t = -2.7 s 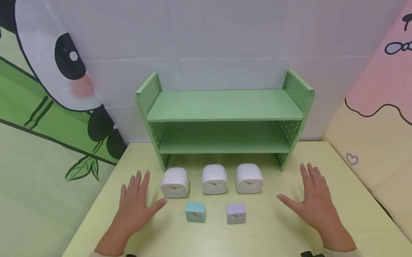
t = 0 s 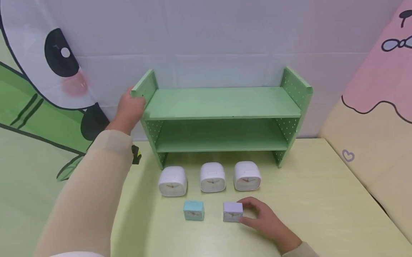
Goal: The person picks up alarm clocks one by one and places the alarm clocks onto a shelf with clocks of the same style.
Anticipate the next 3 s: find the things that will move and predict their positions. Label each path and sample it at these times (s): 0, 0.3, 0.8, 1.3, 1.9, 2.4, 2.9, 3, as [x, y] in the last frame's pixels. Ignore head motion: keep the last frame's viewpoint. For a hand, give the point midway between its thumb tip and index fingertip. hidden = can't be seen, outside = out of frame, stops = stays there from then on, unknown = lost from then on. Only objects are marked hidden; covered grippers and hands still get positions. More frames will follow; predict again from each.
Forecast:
left hand: [136, 92] [137, 94] [137, 94] [136, 94] [139, 100] [140, 103] stops

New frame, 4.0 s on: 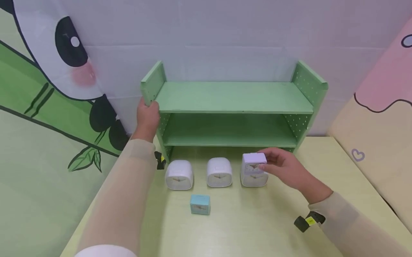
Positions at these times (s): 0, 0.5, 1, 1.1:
small purple alarm clock: [254, 163] [268, 117] [270, 95] [267, 93]
right hand: [252, 161] [266, 115] [266, 90] [264, 88]

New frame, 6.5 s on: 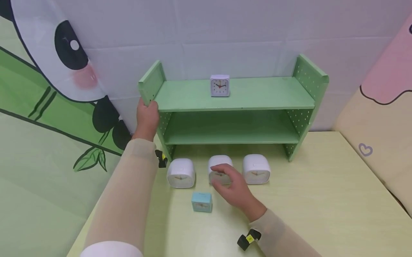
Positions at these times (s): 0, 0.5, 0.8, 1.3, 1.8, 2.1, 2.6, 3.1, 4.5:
small teal alarm clock: [202, 202] [202, 202] [202, 202] [201, 201] [202, 200] [202, 201] [202, 201] [203, 197] [242, 143]
right hand: [206, 175] [202, 182] [198, 187] [193, 194] [192, 196] [192, 196] [192, 196] [193, 192] [234, 138]

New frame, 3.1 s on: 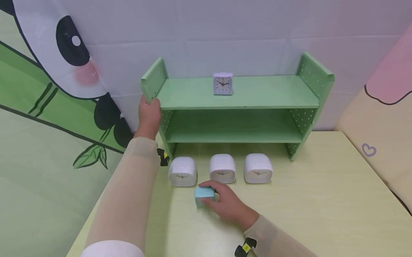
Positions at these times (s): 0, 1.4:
small teal alarm clock: [205, 197] [246, 142]
right hand: [194, 192] [236, 137]

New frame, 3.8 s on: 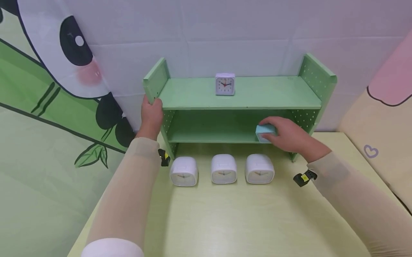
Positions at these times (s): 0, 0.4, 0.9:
small teal alarm clock: [266, 133] [274, 127] [282, 114]
right hand: [255, 130] [263, 125] [270, 111]

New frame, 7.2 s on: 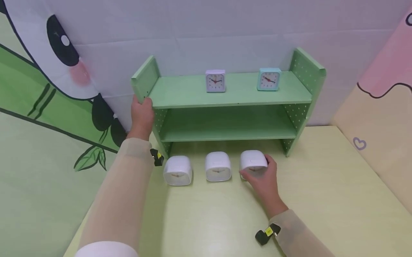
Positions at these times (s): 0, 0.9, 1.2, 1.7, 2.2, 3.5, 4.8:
white rounded alarm clock: [254, 164] [254, 163] [253, 164] [254, 162] [256, 158] [263, 144] [257, 125]
right hand: [248, 162] [247, 161] [246, 162] [247, 160] [249, 157] [258, 142] [252, 121]

